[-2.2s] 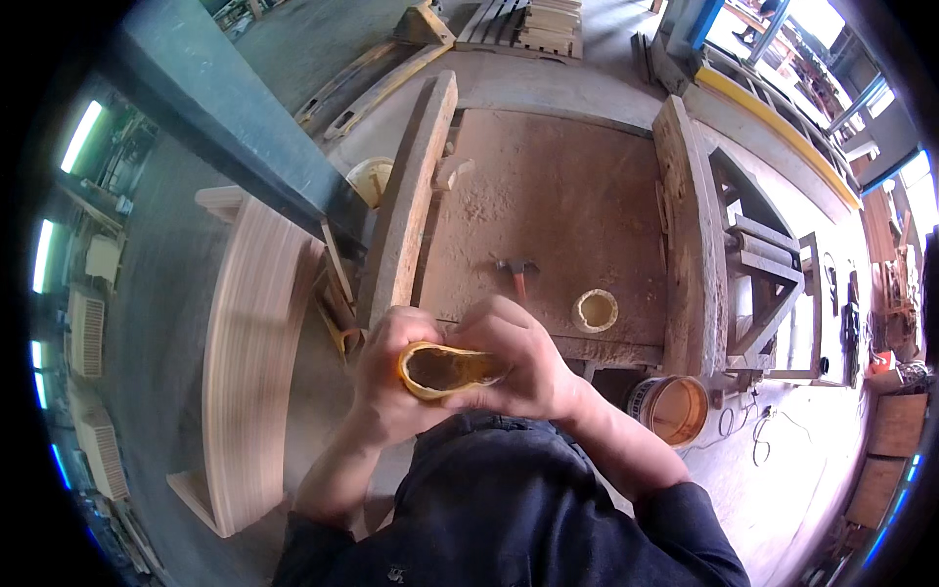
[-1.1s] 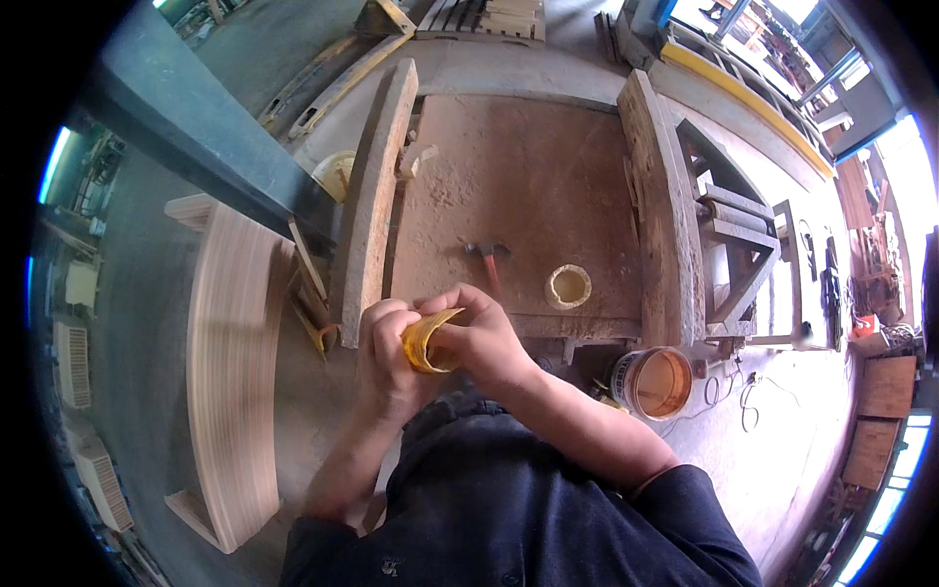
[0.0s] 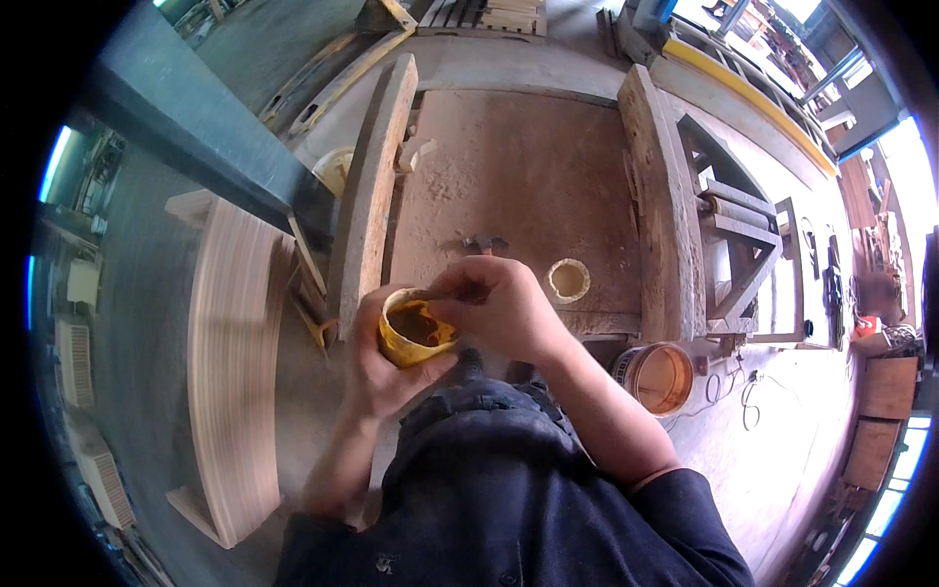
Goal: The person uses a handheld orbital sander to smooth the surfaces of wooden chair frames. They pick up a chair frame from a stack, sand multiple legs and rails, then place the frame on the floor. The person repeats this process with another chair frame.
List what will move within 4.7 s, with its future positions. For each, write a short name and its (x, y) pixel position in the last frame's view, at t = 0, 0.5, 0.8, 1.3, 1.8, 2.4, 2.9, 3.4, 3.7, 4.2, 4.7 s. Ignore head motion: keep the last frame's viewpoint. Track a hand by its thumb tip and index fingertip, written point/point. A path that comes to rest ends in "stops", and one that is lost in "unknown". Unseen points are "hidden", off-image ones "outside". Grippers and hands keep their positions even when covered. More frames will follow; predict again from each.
yellow plastic jar: (417, 327) (412, 354) (411, 348) (402, 330) (406, 326) (453, 336) (457, 344) (459, 343) (469, 351) (481, 357) (485, 353)
left hand: (459, 361)/(405, 293) (446, 405)/(412, 313) (447, 390)/(407, 302) (339, 298)/(401, 286) (357, 290)/(409, 289) (437, 329)/(429, 302) (443, 345)/(429, 311) (440, 337)/(435, 314) (450, 346)/(440, 324) (463, 359)/(448, 330) (463, 347)/(455, 320)
right hand: (439, 311)/(437, 296) (447, 336)/(436, 310) (438, 332)/(421, 305) (433, 333)/(432, 306) (432, 330)/(433, 313) (446, 323)/(447, 307) (454, 325)/(461, 316) (453, 333)/(461, 322) (455, 337)/(452, 323) (471, 322)/(461, 317) (470, 330)/(467, 321)

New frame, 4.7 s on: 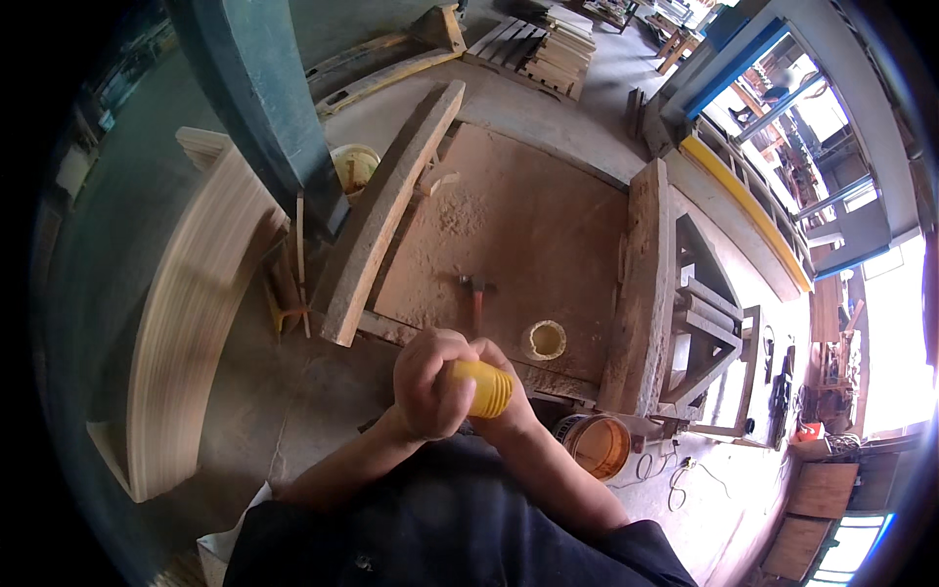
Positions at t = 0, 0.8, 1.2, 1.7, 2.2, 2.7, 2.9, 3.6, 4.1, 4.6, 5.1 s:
yellow plastic jar: (480, 389) (440, 332) (446, 337) (434, 326) (389, 323) (374, 326) (382, 323) (337, 220) (372, 255) (428, 297) (433, 302)
left hand: (467, 379)/(465, 353) (383, 290)/(433, 293) (405, 286)/(452, 294) (382, 280)/(444, 286) (329, 286)/(427, 280) (308, 303)/(393, 286) (319, 306)/(401, 277) (374, 231)/(306, 180) (407, 274)/(334, 215) (441, 314)/(419, 267) (444, 315)/(423, 284)
right hand: (468, 364)/(465, 355) (476, 345)/(486, 319) (470, 340)/(460, 322) (585, 312)/(584, 300) (510, 173)/(515, 119) (464, 303)/(459, 283) (450, 358)/(444, 338) (444, 358)/(456, 298) (468, 363)/(483, 336) (475, 360)/(480, 371) (473, 373)/(483, 375)

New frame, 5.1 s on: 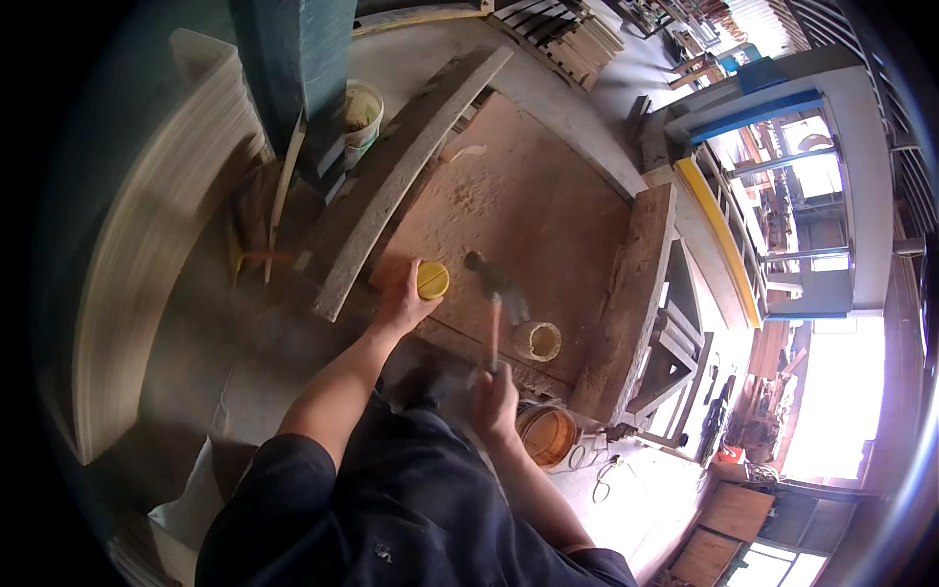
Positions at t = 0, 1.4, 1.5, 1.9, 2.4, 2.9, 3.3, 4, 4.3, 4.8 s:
yellow plastic jar: (431, 280) (417, 256) (414, 256) (437, 275) (465, 278) (464, 275) (474, 280) (465, 277) (465, 287) (446, 314)
claw hammer with orange handle: (496, 320) (502, 312) (494, 309) (480, 306) (483, 310) stops
left hand: (440, 296)/(425, 260) (385, 235)/(426, 235) (381, 235)/(432, 236) (380, 247)/(457, 240) (408, 260)/(478, 245) (425, 231)/(480, 245) (443, 234)/(483, 250) (451, 242)/(467, 253) (452, 250)/(468, 257) (445, 282)/(451, 282)
right hand: (474, 370)/(482, 372) (481, 339)/(479, 361) (474, 339)/(473, 358) (458, 353)/(468, 349) (521, 369)/(531, 347) (467, 324)/(473, 301) (473, 316)/(493, 282) (463, 302)/(467, 282) (458, 303)/(458, 294) (424, 311)/(435, 288)

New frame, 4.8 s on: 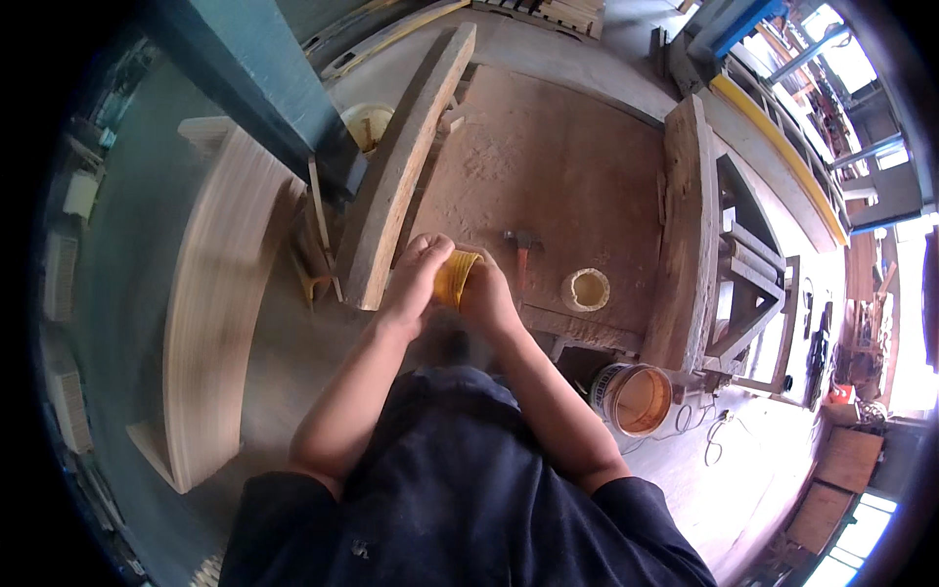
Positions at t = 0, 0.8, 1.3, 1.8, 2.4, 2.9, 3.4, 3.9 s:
yellow plastic jar: (456, 277) (369, 268) (387, 240) (459, 237) (442, 240) (456, 249) (460, 251) (464, 254)
claw hammer with orange handle: (522, 266) (522, 266) hidden hidden (519, 270) (537, 293) (491, 274) (482, 283)
left hand: (441, 245)/(452, 245) (321, 228)/(376, 213) (331, 211)/(383, 188) (371, 190)/(461, 194) (444, 247)/(429, 207) (459, 259)/(450, 228) (463, 260)/(453, 233) (466, 265)/(455, 239)
right hand: (435, 279)/(446, 256) (633, 133)/(654, 110) (388, 289)/(393, 189) (471, 278)/(486, 189) (510, 313)/(528, 301) (517, 336)/(526, 335) (491, 311)/(503, 313) (489, 316)/(505, 319)

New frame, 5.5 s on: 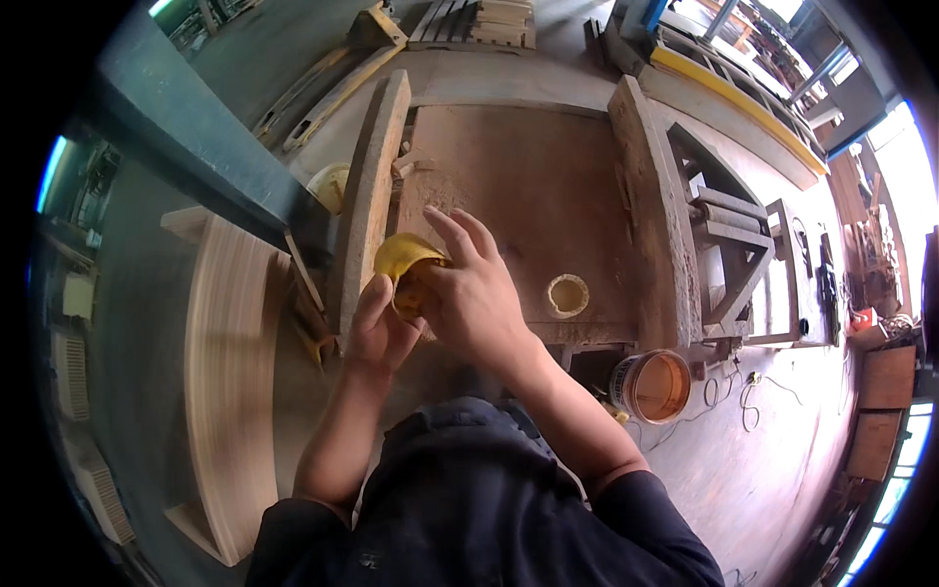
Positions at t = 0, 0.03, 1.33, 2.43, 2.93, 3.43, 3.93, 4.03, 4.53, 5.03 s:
yellow plastic jar: (408, 271) (407, 271) (403, 261) (436, 298) (442, 303) (447, 312) (458, 326) (461, 325) (471, 334) (476, 335)
left hand: (369, 276)/(405, 247) (371, 276)/(406, 248) (394, 286)/(402, 244) (440, 287)/(428, 296) (452, 296)/(433, 303) (454, 307)/(433, 308) (447, 304)/(453, 311) (442, 301)/(453, 310) (455, 306)/(467, 327) (464, 311)/(463, 322)
right hand: (423, 293)/(415, 264) (423, 295)/(414, 267) (416, 294)/(407, 271) (443, 307)/(441, 295) (445, 313)/(443, 294) (437, 324)/(448, 299) (445, 340)/(455, 301) (448, 336)/(455, 305) (454, 341)/(463, 313) (455, 347)/(461, 309)

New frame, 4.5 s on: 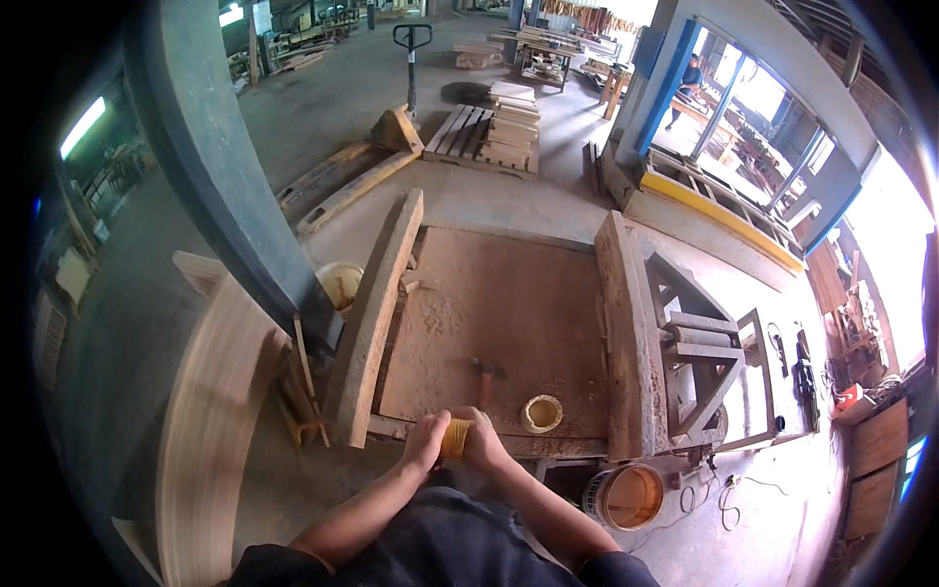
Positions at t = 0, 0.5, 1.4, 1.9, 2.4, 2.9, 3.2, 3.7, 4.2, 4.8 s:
yellow plastic jar: (455, 439) (460, 440) (464, 436) (467, 439) (470, 439) (475, 438) (478, 440) (488, 447) (485, 449) (402, 408)
left hand: (444, 413)/(452, 432) (452, 418)/(449, 428) (458, 414)/(455, 420) (455, 414)/(459, 427) (455, 415)/(461, 420) (475, 433)/(473, 406) (476, 436)/(476, 410) (480, 438)/(479, 417) (475, 432)/(475, 418) (352, 369)/(410, 351)
right hand: (439, 444)/(449, 420) (441, 448)/(449, 416) (447, 442)/(452, 407) (444, 445)/(455, 410) (448, 444)/(456, 412) (454, 445)/(450, 429) (456, 450)/(455, 433) (465, 452)/(459, 435) (467, 449)/(463, 437) (410, 449)/(434, 392)

